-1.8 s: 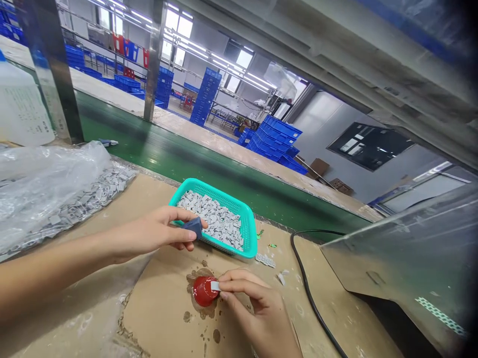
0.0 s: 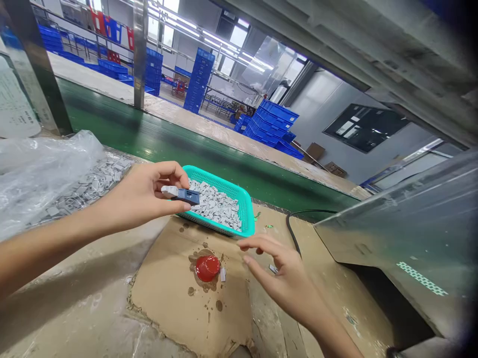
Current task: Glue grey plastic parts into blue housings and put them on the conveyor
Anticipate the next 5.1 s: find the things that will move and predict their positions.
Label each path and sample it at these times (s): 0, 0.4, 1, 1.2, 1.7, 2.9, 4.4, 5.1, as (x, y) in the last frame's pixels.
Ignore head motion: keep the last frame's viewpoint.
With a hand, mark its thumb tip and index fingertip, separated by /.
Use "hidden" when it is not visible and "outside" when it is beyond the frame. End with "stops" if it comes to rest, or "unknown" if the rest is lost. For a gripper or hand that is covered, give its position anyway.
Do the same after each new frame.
blue housing with grey tip: (184, 195) (188, 197) (191, 207) (194, 208) (201, 208) (214, 242) (198, 224) (206, 247)
small grey plastic part: hidden hidden hidden (237, 214) (216, 218) hidden (223, 258) (215, 246)
left hand: (191, 205)/(185, 191) (194, 208)/(193, 194) (198, 216)/(197, 204) (200, 218)/(198, 205) (202, 204)/(202, 197) (220, 257)/(211, 234) (205, 234)/(198, 223) (213, 255)/(210, 247)
right hand: (249, 251)/(239, 248) (241, 222)/(231, 219) (239, 207)/(226, 207) (239, 211)/(230, 210) (229, 223)/(216, 223) (249, 263)/(234, 259) (235, 263)/(225, 262) (228, 254)/(216, 255)

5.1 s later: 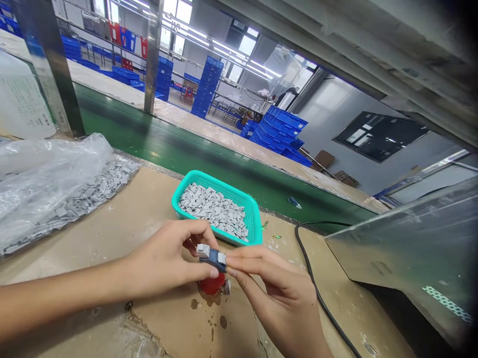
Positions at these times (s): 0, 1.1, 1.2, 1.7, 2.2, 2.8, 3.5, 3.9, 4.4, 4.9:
blue housing with grey tip: (212, 259) (199, 222) (199, 224) (195, 238) (196, 239) (200, 240) (200, 239) (202, 225) (180, 166) (164, 131)
small grey plastic part: (227, 287) (228, 286) (230, 286) (230, 290) (230, 290) (228, 287) (281, 274) stops
left hand: (219, 268)/(216, 258) (202, 219)/(212, 204) (202, 222)/(211, 207) (198, 237)/(205, 218) (197, 239)/(205, 219) (198, 240)/(207, 224) (198, 238)/(205, 219) (197, 223)/(202, 205) (182, 174)/(185, 156) (186, 153)/(186, 147)
right hand: (235, 267)/(223, 268) (233, 289)/(237, 296) (233, 290)/(238, 296) (241, 289)/(248, 297) (238, 290)/(235, 301) (233, 289)/(231, 297) (288, 274)/(289, 282) (306, 270)/(315, 278) (283, 248)/(292, 252) (245, 220)/(232, 219)

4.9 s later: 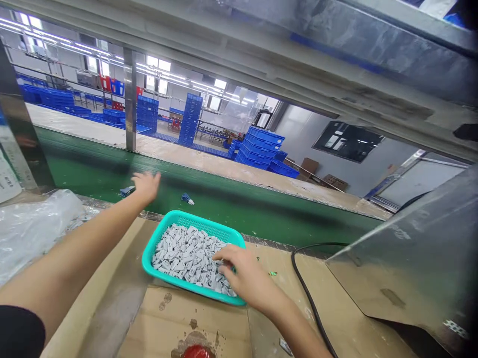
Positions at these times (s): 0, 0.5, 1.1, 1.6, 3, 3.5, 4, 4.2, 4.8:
blue housing with grey tip: (187, 200) (169, 185) (171, 272) (156, 287) (178, 287) (170, 302) (187, 333) (186, 341) (186, 316)
small grey plastic part: hidden hidden hidden (184, 331) outside (216, 352) (213, 315) (206, 326) (199, 307)
left hand: (165, 190)/(164, 182) (178, 187)/(178, 189) (198, 298)/(192, 291) (186, 322)/(166, 296) (179, 288)/(191, 272) (184, 330)/(195, 298) (189, 347)/(197, 327) (189, 356)/(192, 337) (193, 324)/(195, 310)
right hand: (226, 265)/(212, 265) (221, 269)/(207, 270) (198, 312)/(186, 307) (204, 337)/(181, 357) outside outside (220, 326)/(216, 320) (217, 336)/(208, 340) (208, 334)/(197, 326)

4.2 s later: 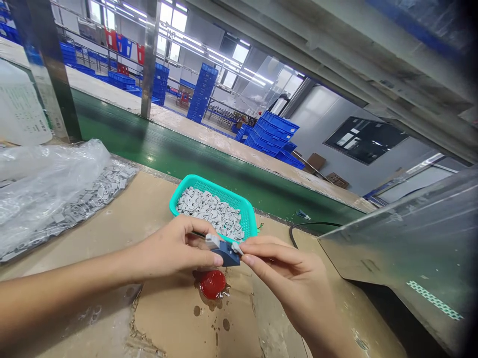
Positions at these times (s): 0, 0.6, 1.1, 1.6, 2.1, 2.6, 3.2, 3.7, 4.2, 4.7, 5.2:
blue housing with grey tip: (224, 252) (228, 235) (217, 223) (222, 215) (232, 216) (203, 183) (184, 155) (140, 151) stops
blue housing with grey tip: (304, 215) (304, 215) (304, 215) (304, 215) (304, 215) (304, 215) (304, 215) (304, 215) (271, 170) (236, 203) (208, 212)
small grey plastic part: (237, 248) (231, 235) (228, 234) (225, 233) (221, 232) hidden hidden hidden hidden hidden hidden
small grey plastic part: hidden hidden hidden hidden hidden hidden hidden hidden hidden (250, 267) (228, 281)
left hand: (226, 261)/(224, 254) (228, 244)/(227, 238) (222, 227)/(229, 231) (220, 221)/(236, 221) (233, 247)/(237, 224) (206, 198)/(206, 202) (187, 164)/(182, 166) (212, 155)/(210, 154) (264, 167)/(265, 170) (219, 195)/(227, 198) (212, 202)/(217, 207)
right hand: (244, 255)/(239, 255) (236, 254)/(231, 244) (224, 256)/(218, 243) (220, 267)/(206, 250) (243, 220)/(233, 211) (236, 222)/(228, 225) (246, 219)/(236, 216) (289, 255)/(286, 255) unknown

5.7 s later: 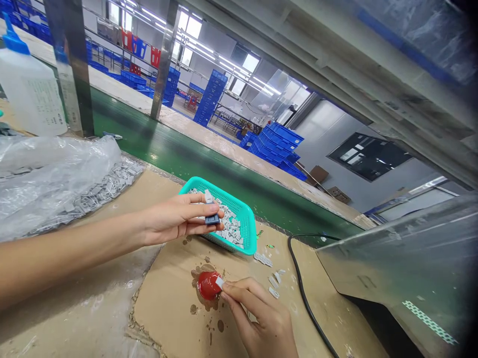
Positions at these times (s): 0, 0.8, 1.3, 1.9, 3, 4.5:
blue housing with grey tip: (211, 212) (214, 206) (218, 228) (221, 245) (224, 213) (222, 222)
small grey plastic part: (220, 282) (221, 271) (226, 282) (231, 248) (211, 223) (219, 232)
left hand: (220, 206)/(219, 206) (213, 214)/(213, 206) (218, 243)/(206, 226) (218, 260)/(213, 245) (222, 213)/(228, 210) (222, 224)/(218, 213)
right hand: (231, 294)/(220, 292) (237, 277)/(226, 281) (239, 286)/(228, 286) (246, 253)/(236, 253) (252, 235)/(249, 219) (243, 226)/(239, 221)

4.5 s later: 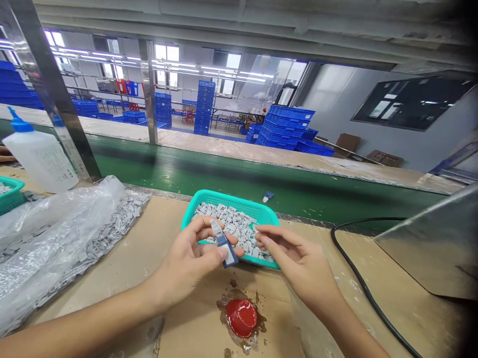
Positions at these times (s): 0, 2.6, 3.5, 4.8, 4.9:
blue housing with grey tip: (224, 246) (137, 184) (154, 176) stops
blue housing with grey tip: (267, 197) (267, 197) (196, 178) (265, 323) (268, 329)
left hand: (229, 244)/(223, 231) (132, 176)/(134, 174) (195, 186)/(197, 173) outside/(277, 342) outside/(275, 352)
right hand: (260, 237)/(254, 232) (254, 223)/(248, 225) (279, 240)/(270, 233) (266, 291)/(261, 284) (266, 292)/(261, 286)

